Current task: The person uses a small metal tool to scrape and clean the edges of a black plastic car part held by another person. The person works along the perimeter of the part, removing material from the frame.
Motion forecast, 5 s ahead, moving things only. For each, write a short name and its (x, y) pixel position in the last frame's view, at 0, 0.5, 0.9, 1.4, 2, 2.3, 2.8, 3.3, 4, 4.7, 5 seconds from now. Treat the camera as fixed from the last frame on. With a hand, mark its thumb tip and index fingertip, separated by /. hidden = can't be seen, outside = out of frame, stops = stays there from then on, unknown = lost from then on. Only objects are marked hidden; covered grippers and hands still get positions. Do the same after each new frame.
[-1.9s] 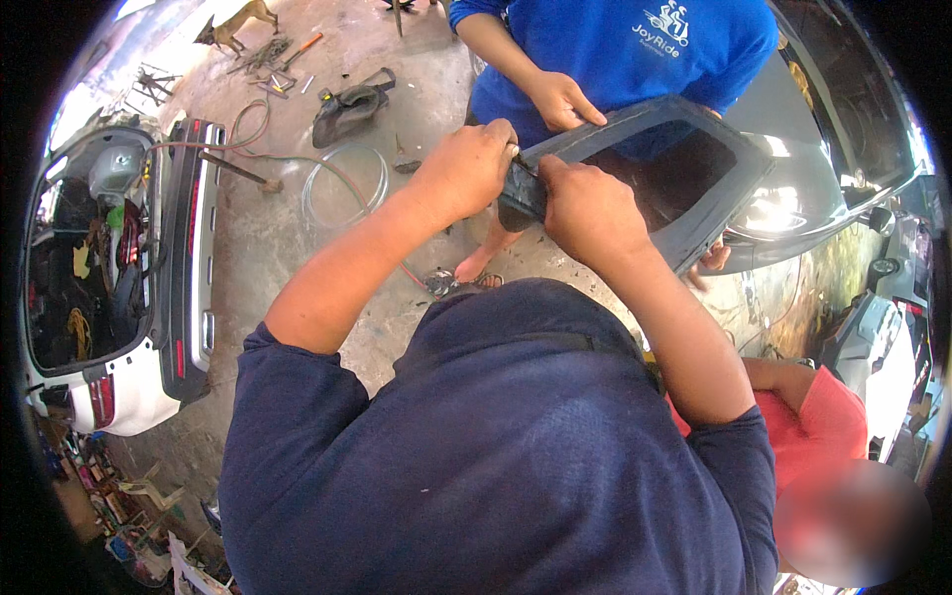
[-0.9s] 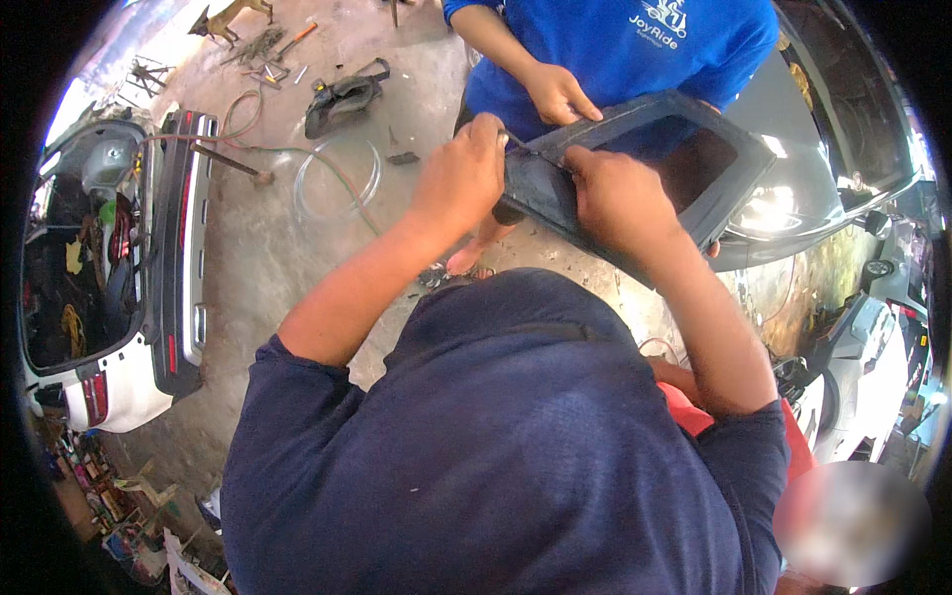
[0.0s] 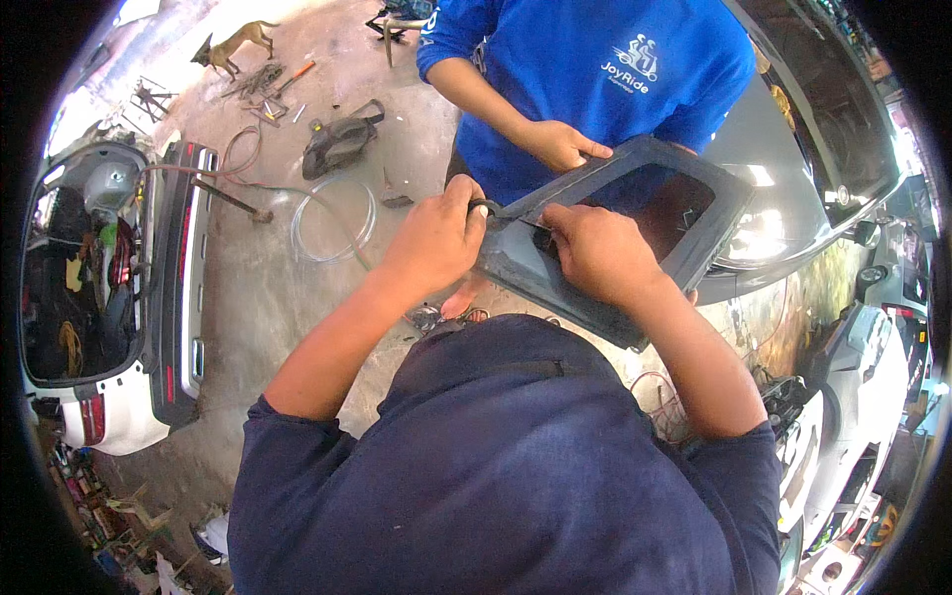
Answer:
black-framed car quarter window: (625, 232) (607, 242) (600, 237) (598, 231) (597, 231) (596, 234) (592, 236) (590, 237) (583, 234) (578, 237) (576, 238)
small metal scraper blade: (537, 225) (491, 244) (508, 231) (477, 249) (481, 245) (508, 225) (473, 261) (496, 236) (487, 243) (486, 255) (482, 261)
left hand: (478, 212)/(472, 195) (480, 221)/(466, 219) (474, 216)/(458, 219) stops
right hand: (562, 236)/(554, 227) (524, 259)/(516, 244) (538, 249)/(528, 232) (515, 265)/(503, 249) (513, 261)/(501, 245) (535, 241)/(529, 231) (514, 273)/(501, 256) (519, 266)/(509, 248) (517, 277)/(506, 256) (519, 276)/(510, 259) (517, 281)/(508, 263)

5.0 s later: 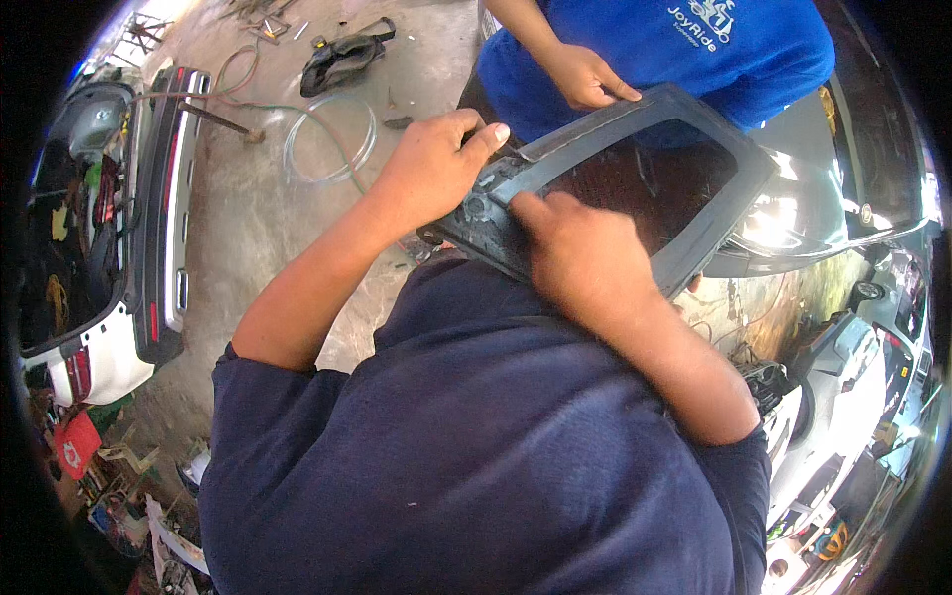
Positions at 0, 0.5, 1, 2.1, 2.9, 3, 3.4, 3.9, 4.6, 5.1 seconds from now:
small metal scraper blade: (503, 204) (534, 170) (492, 211) (526, 202) (506, 195) (504, 202) (520, 186) (503, 203) (498, 211) (488, 233)
left hand: (504, 131)/(473, 150) (503, 132)/(474, 150) (504, 133)/(475, 152) (508, 143)/(479, 163) (513, 138)/(484, 155) (510, 141)/(483, 157) (514, 140)/(484, 158) (513, 140)/(485, 155) (515, 143)/(486, 162) (516, 140)/(488, 162)
right hand: (540, 233)/(532, 211) (554, 211)/(545, 191) (534, 237)/(525, 216) (550, 210)/(534, 196) (535, 216)/(523, 206) (538, 221)/(526, 210) (550, 221)/(541, 208) (537, 227)/(525, 213) (540, 240)/(526, 224) (533, 256)/(514, 237)

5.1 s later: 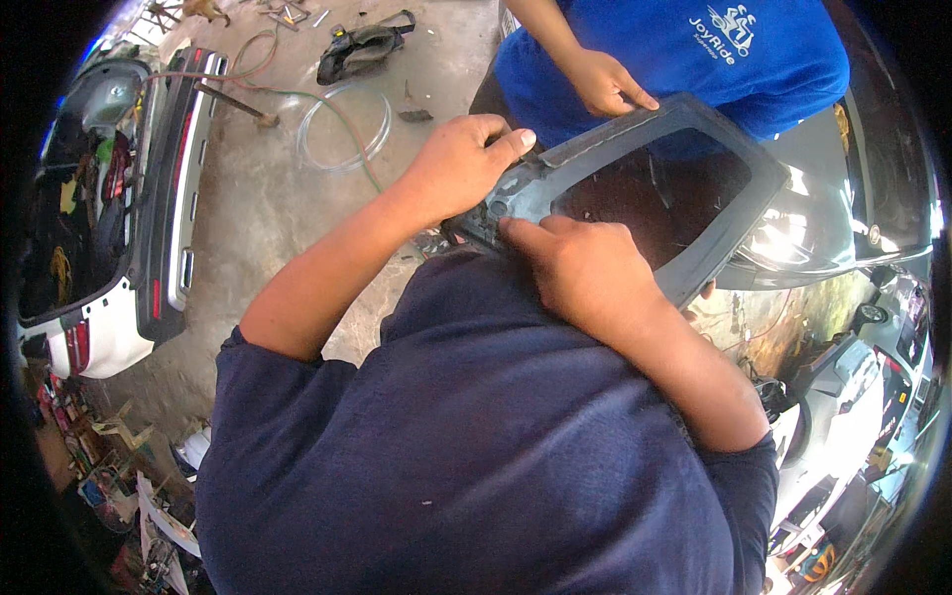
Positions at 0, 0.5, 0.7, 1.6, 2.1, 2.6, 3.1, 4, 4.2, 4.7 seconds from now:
small metal scraper blade: (498, 228) (513, 210) (517, 214) (516, 209) (514, 210) (513, 212) (520, 203) (518, 210) (520, 209) (528, 196)
right hand: (541, 253)/(524, 233) (556, 243)/(534, 216) (560, 249)/(536, 219) (557, 243)/(531, 214) (556, 244)/(530, 214) (556, 246)/(527, 215) (558, 234)/(532, 204) (563, 243)/(537, 217) (562, 243)/(536, 216) (578, 238)/(545, 205)

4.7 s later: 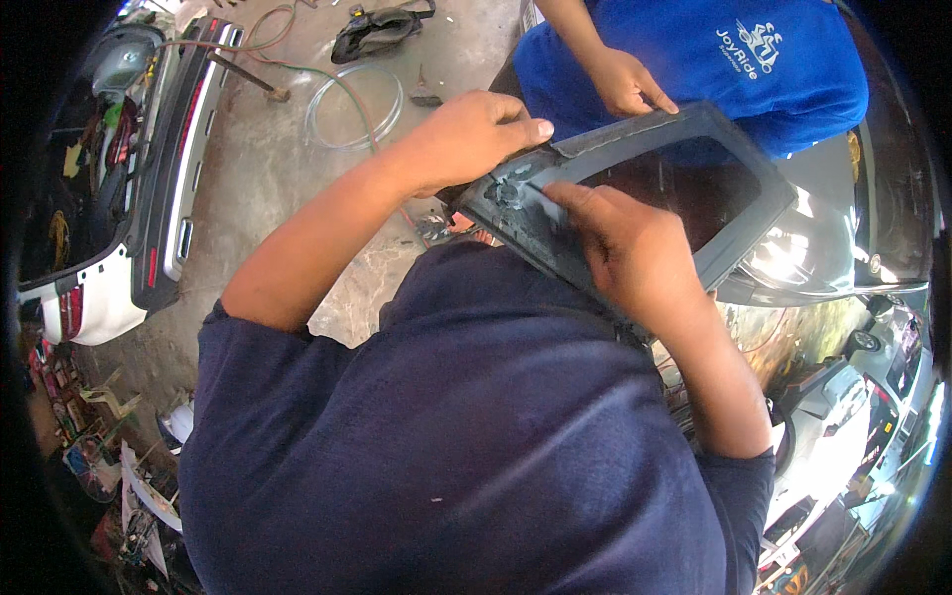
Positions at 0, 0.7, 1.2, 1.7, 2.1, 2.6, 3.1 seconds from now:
small metal scraper blade: (538, 189) (523, 212) (520, 206) (519, 201) (525, 219) (530, 223) (526, 204)
right hand: (585, 235)/(555, 200) (560, 237)/(533, 209) (563, 234)/(539, 213) (559, 233)/(540, 212) (561, 242)/(540, 218) (567, 241)/(545, 218) (562, 230)/(548, 210)

